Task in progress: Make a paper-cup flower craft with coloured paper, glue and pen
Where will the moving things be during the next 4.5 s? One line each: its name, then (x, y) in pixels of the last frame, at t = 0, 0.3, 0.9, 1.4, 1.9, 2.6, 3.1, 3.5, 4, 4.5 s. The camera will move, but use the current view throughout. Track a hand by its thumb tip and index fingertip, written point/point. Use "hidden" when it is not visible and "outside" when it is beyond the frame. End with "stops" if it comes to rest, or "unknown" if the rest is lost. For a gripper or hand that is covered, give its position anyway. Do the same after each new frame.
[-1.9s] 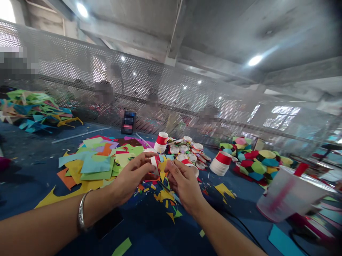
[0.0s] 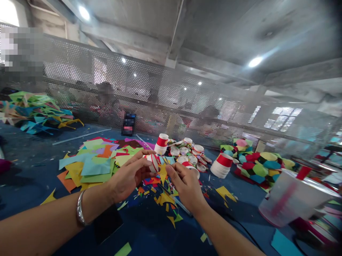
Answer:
white cut paper-cup base with red edge: (153, 164) (155, 163) (155, 163) (153, 163) (152, 162) (153, 164) (152, 164) (148, 173) (151, 187) (150, 193)
left hand: (153, 162)/(155, 154) (158, 165)/(159, 154) (157, 171)/(162, 154) (155, 173)/(161, 154) (153, 170)/(158, 154) (151, 174)/(162, 156) (152, 169)/(161, 154) (150, 172)/(150, 174) (154, 185)/(155, 189) (162, 194)/(158, 194)
right hand: (167, 166)/(172, 180) (166, 167)/(169, 181) (164, 171)/(169, 186) (162, 173)/(169, 189) (162, 174)/(168, 188) (163, 171)/(169, 186) (163, 170)/(169, 186) (161, 173)/(167, 181) (158, 180)/(161, 184) (161, 185)/(164, 187)

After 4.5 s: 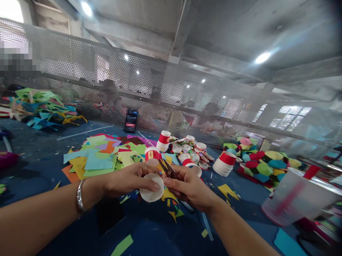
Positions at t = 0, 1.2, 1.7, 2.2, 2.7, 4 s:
white cut paper-cup base with red edge: (152, 188) (156, 169) (154, 172) (157, 171) (161, 173) (153, 162)
left hand: (163, 189)/(160, 189) (161, 173)/(162, 176) (161, 171)/(159, 173) (160, 180)/(160, 169) (163, 194)/(166, 169) (153, 173)/(157, 155)
right hand: (163, 180)/(165, 183) (163, 174)/(170, 181) (164, 170)/(172, 182) (168, 163)/(171, 173) (166, 166)/(169, 171) (161, 170)/(164, 182)

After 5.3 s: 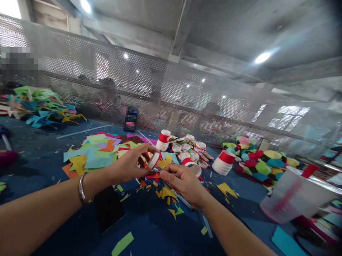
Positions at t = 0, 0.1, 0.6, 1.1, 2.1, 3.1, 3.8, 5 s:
white cut paper-cup base with red edge: (153, 161) (154, 161) (154, 161) (154, 161) (152, 184) (155, 169) (155, 170) (155, 172)
left hand: (153, 172)/(158, 154) (153, 172)/(158, 154) (153, 172)/(157, 155) (153, 171)/(160, 153) (159, 186)/(157, 188) (159, 169)/(157, 174) (159, 175)/(159, 179) (162, 173)/(160, 174)
right hand: (159, 172)/(166, 182) (159, 173)/(166, 183) (159, 173)/(166, 184) (159, 173)/(169, 185) (158, 178)/(161, 181) (164, 169)/(167, 175) (162, 175)/(171, 182) (163, 169)/(173, 181)

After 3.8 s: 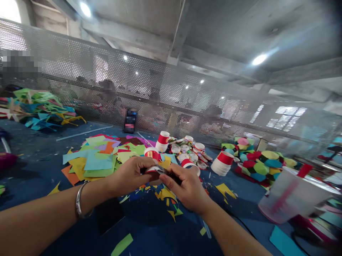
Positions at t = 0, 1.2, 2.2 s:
right hand: (161, 177)/(170, 183) (162, 171)/(172, 182) (161, 170)/(170, 182)

